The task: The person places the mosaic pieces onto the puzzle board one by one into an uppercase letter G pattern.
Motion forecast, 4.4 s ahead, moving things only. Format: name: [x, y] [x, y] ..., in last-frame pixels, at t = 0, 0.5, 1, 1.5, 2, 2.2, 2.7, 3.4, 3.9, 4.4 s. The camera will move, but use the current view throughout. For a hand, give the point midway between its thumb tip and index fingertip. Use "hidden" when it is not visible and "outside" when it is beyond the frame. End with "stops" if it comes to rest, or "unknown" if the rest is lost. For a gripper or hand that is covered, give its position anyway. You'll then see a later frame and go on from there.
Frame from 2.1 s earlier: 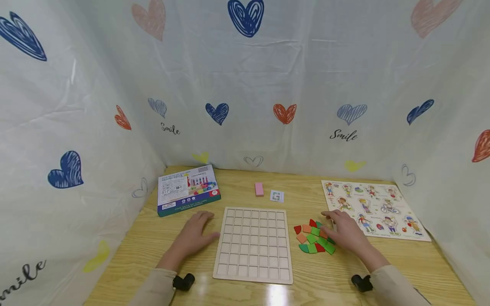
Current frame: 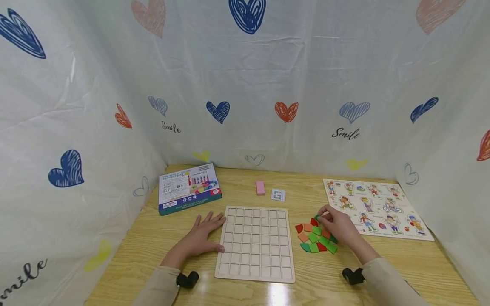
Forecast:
dark green quarter-circle tile: [317, 218] [307, 215] [283, 216] [264, 218] [249, 218] [244, 218] stops
right hand: [318, 220] [306, 217] [281, 218] [262, 219] [247, 219] [242, 219] [238, 219] [237, 223] [238, 221] [246, 221]

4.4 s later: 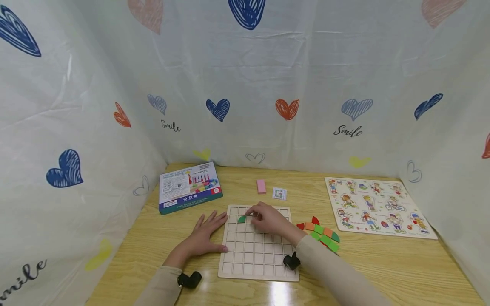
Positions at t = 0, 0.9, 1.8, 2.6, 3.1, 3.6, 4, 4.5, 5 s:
light green square tile: [318, 229] hidden [318, 228] [319, 227] [319, 227] [317, 225] [313, 223] [297, 221] [272, 219]
right hand: [247, 220] [289, 223] [316, 229] [317, 230] [318, 229] [318, 226] [312, 222] [295, 222] [269, 219]

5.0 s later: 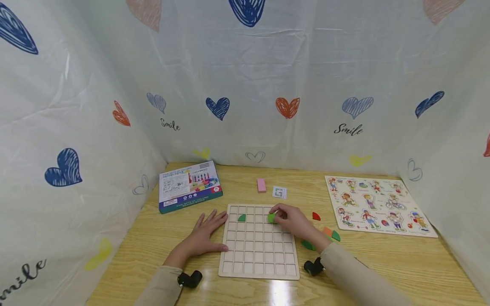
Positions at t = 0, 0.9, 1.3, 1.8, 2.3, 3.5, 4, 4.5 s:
light green square tile: [272, 218] [250, 217] stops
right hand: [269, 218] [249, 217] [248, 220] [247, 220] [253, 220] [305, 223] [308, 226] [309, 225]

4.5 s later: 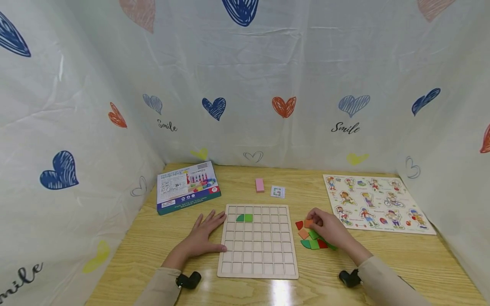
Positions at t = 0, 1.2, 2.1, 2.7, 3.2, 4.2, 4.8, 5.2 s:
orange square tile: [309, 224] [275, 218] [257, 217] stops
right hand: [308, 224] [273, 217] [254, 219] [254, 220] [266, 218] [305, 230] [304, 247] [303, 247]

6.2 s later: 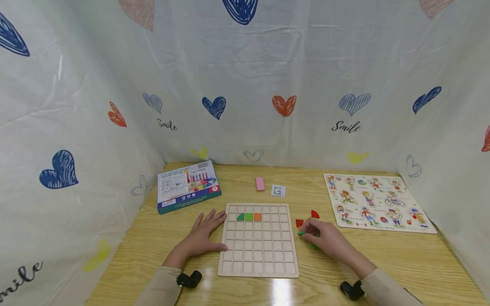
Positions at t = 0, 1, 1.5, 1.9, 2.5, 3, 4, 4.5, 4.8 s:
dark green quarter-circle tile: [302, 234] [285, 218] [271, 215] [266, 216] stops
right hand: [300, 237] [282, 219] [268, 215] [263, 214] [261, 219] [262, 220] [298, 222] [312, 233] [312, 234]

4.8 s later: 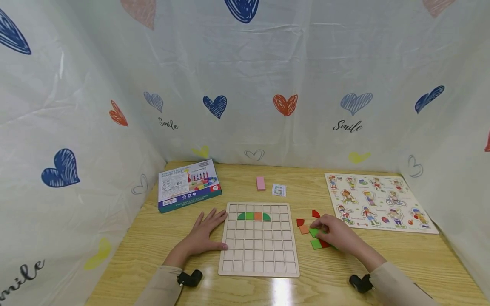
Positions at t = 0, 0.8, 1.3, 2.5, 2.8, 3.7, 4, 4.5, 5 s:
light green square tile: [314, 232] [313, 227] [299, 224] [245, 223] [240, 223] stops
right hand: [312, 234] [312, 227] [298, 223] [242, 223] [237, 223] [238, 227] [243, 226] [264, 225] [294, 226]

